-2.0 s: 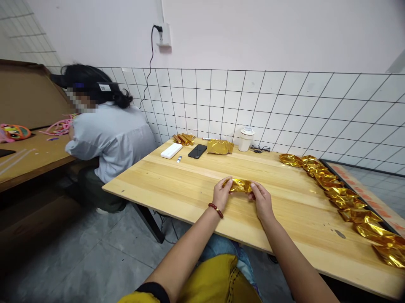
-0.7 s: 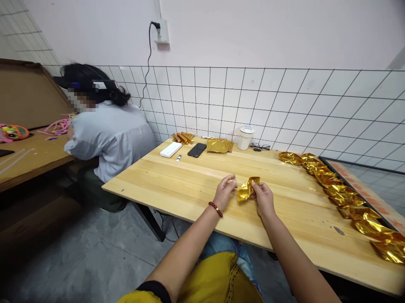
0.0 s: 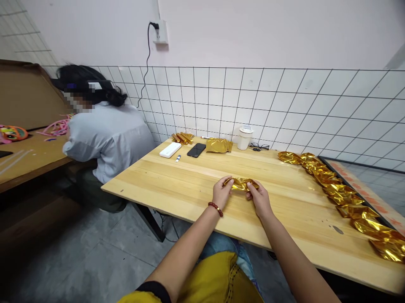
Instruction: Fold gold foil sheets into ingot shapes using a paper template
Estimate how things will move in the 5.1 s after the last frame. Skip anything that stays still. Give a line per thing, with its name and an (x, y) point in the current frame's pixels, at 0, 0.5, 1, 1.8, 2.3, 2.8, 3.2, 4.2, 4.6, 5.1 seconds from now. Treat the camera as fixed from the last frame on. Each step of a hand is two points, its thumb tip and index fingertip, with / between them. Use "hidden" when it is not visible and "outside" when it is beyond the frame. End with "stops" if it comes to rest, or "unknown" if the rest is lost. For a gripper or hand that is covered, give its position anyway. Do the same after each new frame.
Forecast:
folded gold foil ingot: (241, 184) (243, 185) (243, 186) (240, 180) (229, 185) (231, 184) (254, 176) (250, 184) (240, 183) (242, 184)
left hand: (235, 180)/(234, 177) (237, 181)/(236, 178) (238, 180)/(241, 177) (230, 175)/(233, 174) (213, 171)/(219, 173) unknown
right hand: (247, 183)/(247, 182) (251, 181)/(247, 185) (251, 181)/(246, 182) (255, 179)/(248, 184) unknown

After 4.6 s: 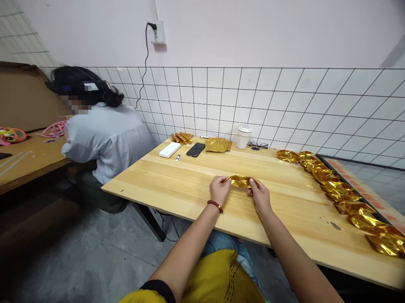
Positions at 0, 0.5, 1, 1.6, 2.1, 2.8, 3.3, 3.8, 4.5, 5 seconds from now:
left hand: (230, 179)/(230, 178) (234, 179)/(236, 177) (234, 178)/(235, 176) (234, 182)/(235, 176) (237, 184)/(238, 176) (238, 186)/(240, 179) (234, 179)/(232, 174) (234, 180)/(230, 174) (238, 182)/(234, 175) (234, 180)/(234, 177)
right hand: (250, 180)/(248, 178) (250, 179)/(246, 185) (250, 179)/(245, 186) (253, 179)/(252, 177) (257, 178)/(251, 177) (256, 178)/(249, 184) (256, 177)/(250, 187) (254, 179)/(246, 184) (260, 178)/(259, 181) (252, 179)/(253, 177)

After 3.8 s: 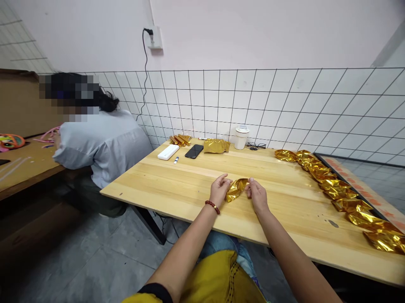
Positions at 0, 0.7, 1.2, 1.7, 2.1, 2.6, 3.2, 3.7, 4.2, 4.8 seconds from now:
folded gold foil ingot: (237, 189) (242, 181) (238, 181) (239, 183) (237, 182) (238, 183) (237, 182) (258, 170) (263, 174) (261, 174)
left hand: (232, 180)/(228, 175) (236, 183)/(232, 176) (232, 181)/(232, 177) (234, 181)/(233, 176) (232, 180)/(230, 176) (231, 179)/(232, 177) (228, 178)/(228, 176) (230, 178)/(224, 173) (230, 181)/(228, 178) (232, 185)/(232, 182)
right hand: (251, 179)/(244, 184) (257, 177)/(257, 181) (249, 179)/(251, 177) (245, 181)/(245, 179) (244, 182)/(245, 179) (248, 181)/(244, 178) (249, 180)/(248, 176) (267, 176)/(268, 178) (247, 185)/(249, 188) (274, 178)/(275, 182)

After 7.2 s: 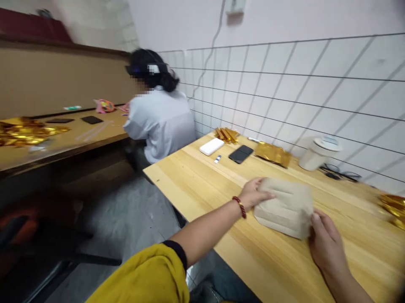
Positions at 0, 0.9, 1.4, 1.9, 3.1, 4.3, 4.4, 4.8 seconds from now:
gold foil sheet with tan paper backing: (284, 207) (303, 214) (298, 206) (303, 199) (291, 189) (299, 196) stops
left hand: (280, 198)/(271, 181) (303, 198)/(298, 194) (298, 189)/(292, 187) (299, 193)/(292, 191) (280, 186)/(267, 170) (289, 202)/(285, 201) (288, 197)/(283, 201) (288, 195)/(279, 198)
right hand: (314, 217)/(306, 208) (335, 210)/(327, 211) (327, 211)/(316, 207) (324, 211)/(319, 201) (329, 210)/(330, 209) (313, 213)/(308, 208) (316, 212)/(308, 210) (324, 209)/(315, 218)

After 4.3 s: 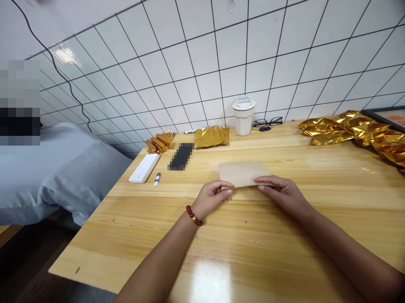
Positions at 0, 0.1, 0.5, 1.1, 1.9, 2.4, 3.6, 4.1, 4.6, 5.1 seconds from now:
gold foil sheet with tan paper backing: (244, 174) (243, 174) (242, 174) (242, 179) (239, 195) (245, 194) (235, 177) (236, 178) (237, 179) (242, 177)
left hand: (234, 192)/(235, 188) (232, 188)/(232, 190) (230, 186)/(227, 191) (217, 179)/(223, 175) (226, 186)/(220, 167) (231, 191)/(229, 184) (223, 182)/(222, 177) (224, 183)/(225, 177) (226, 184)/(226, 180) (222, 179)/(228, 187)
right hand: (258, 187)/(254, 182) (259, 185)/(255, 185) (263, 179)/(263, 189) (264, 186)/(260, 186) (261, 185)/(262, 181) (269, 175)/(270, 164) (261, 187)/(256, 180) (260, 187)/(256, 185) (259, 190)/(256, 184) (259, 183)/(266, 193)

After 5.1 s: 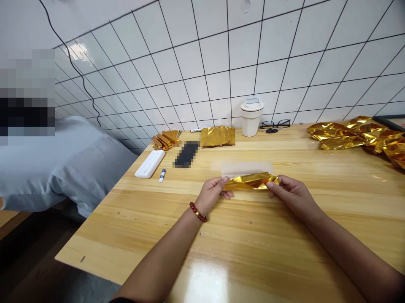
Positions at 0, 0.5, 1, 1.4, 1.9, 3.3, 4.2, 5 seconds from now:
gold foil sheet with tan paper backing: (249, 177) (248, 174) (251, 180) (251, 185) (250, 194) (247, 173) (257, 181) (245, 177)
left hand: (229, 178)/(234, 187) (232, 186)/(233, 177) (229, 188)/(231, 169) (238, 193)/(234, 175) (241, 197)/(239, 181) (239, 189)/(239, 191) (246, 196)/(242, 201) (236, 184)/(232, 182)
right hand: (267, 184)/(273, 195) (269, 181)/(271, 188) (270, 187)/(271, 187) (266, 194)/(263, 188) (267, 202)/(262, 195) (269, 186)/(273, 161) (269, 189)/(267, 184) (269, 189)/(270, 173)

